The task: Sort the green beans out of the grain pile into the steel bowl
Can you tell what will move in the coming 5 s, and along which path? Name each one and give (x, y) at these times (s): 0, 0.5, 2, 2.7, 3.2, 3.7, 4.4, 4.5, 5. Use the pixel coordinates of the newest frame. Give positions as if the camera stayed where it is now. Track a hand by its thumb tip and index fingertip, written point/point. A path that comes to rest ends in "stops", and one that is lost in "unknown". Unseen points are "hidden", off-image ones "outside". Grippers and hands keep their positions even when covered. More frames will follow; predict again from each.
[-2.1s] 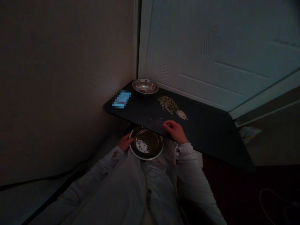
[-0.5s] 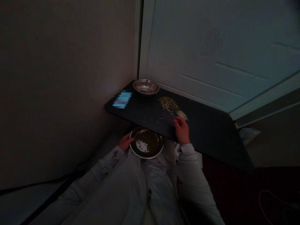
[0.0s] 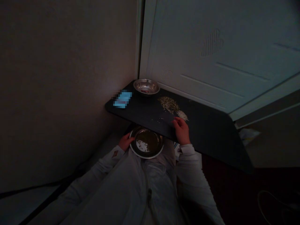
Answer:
translucent plastic card: (168, 119) (165, 121) (171, 123) (170, 124) (165, 123) (160, 128) (168, 121) (167, 120) (166, 119)
right hand: (174, 121)/(174, 118) (172, 122)/(171, 119) (179, 123)/(178, 123) (177, 124)/(176, 124) (171, 125)/(171, 124) (167, 129)/(166, 129) (175, 121)/(174, 120) (173, 122)/(173, 120) (170, 121)/(170, 120)

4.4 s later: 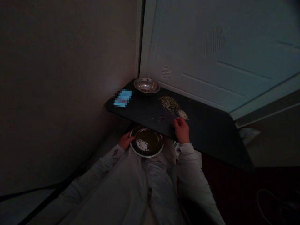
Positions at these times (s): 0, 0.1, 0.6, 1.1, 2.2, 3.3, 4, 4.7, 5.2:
translucent plastic card: (169, 120) (167, 119) (167, 118) (165, 119) (179, 112) (166, 117) (169, 128) (163, 126) (167, 126)
right hand: (175, 120)/(175, 119) (174, 121)/(173, 119) (171, 120)/(170, 120) (170, 122)/(170, 122) (186, 113)/(186, 113) (172, 118)/(171, 118) (176, 129)/(175, 129) (171, 128)/(169, 127) (175, 127)/(174, 128)

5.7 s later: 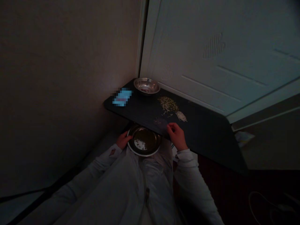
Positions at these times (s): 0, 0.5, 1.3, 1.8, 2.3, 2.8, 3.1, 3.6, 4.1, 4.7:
translucent plastic card: (162, 124) (151, 122) (164, 117) (164, 118) (161, 120) (159, 120) (154, 120) (150, 123) (158, 123) (159, 124)
right hand: (168, 127)/(167, 127) (159, 124)/(158, 124) (171, 118)/(169, 117) (171, 120)/(170, 120) (168, 122)/(167, 122) (166, 122)/(165, 122) (161, 121)/(160, 120) (158, 124)/(156, 123) (166, 123)/(164, 124) (166, 124)/(165, 125)

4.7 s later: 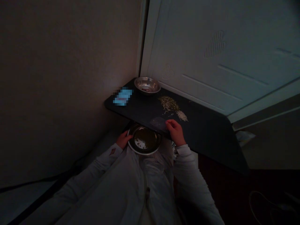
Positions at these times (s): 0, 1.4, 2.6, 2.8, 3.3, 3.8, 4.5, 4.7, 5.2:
translucent plastic card: (159, 123) (162, 123) (160, 122) (162, 123) (161, 126) (150, 122) (168, 124) stops
right hand: (167, 123)/(165, 124) (169, 123)/(167, 124) (168, 123)/(166, 123) (169, 124)/(168, 124) (169, 126)/(168, 127) (158, 123)/(156, 123) (175, 125)/(174, 126) stops

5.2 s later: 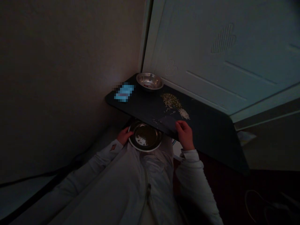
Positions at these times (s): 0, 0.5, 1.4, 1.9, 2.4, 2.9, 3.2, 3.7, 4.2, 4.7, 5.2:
translucent plastic card: (169, 122) (168, 123) (167, 126) (165, 127) (165, 126) (167, 126) (166, 124) (164, 125) (163, 124) (161, 124) (154, 120)
right hand: (177, 124)/(175, 124) (176, 125)/(174, 125) (175, 127)/(173, 127) (173, 128)/(172, 128) (173, 128)/(171, 128) (175, 127)/(173, 127) (173, 125)/(172, 125) (173, 127)/(171, 126) (172, 126)/(170, 125) (169, 127)/(167, 126) (162, 125)/(161, 124)

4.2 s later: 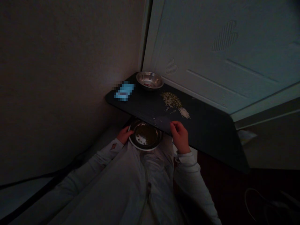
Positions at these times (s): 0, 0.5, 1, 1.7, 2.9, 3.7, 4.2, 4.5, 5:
translucent plastic card: (164, 123) (161, 123) (155, 119) (176, 117) (180, 117) (185, 114) (184, 113) (178, 109) (178, 105)
right hand: (172, 125)/(170, 124) (169, 126)/(168, 125) (162, 123)/(161, 123) (183, 120)/(182, 120) (186, 119)/(185, 121) (191, 117)/(190, 117) (189, 113)/(188, 114) (184, 110)/(183, 109) (183, 107)/(182, 105)

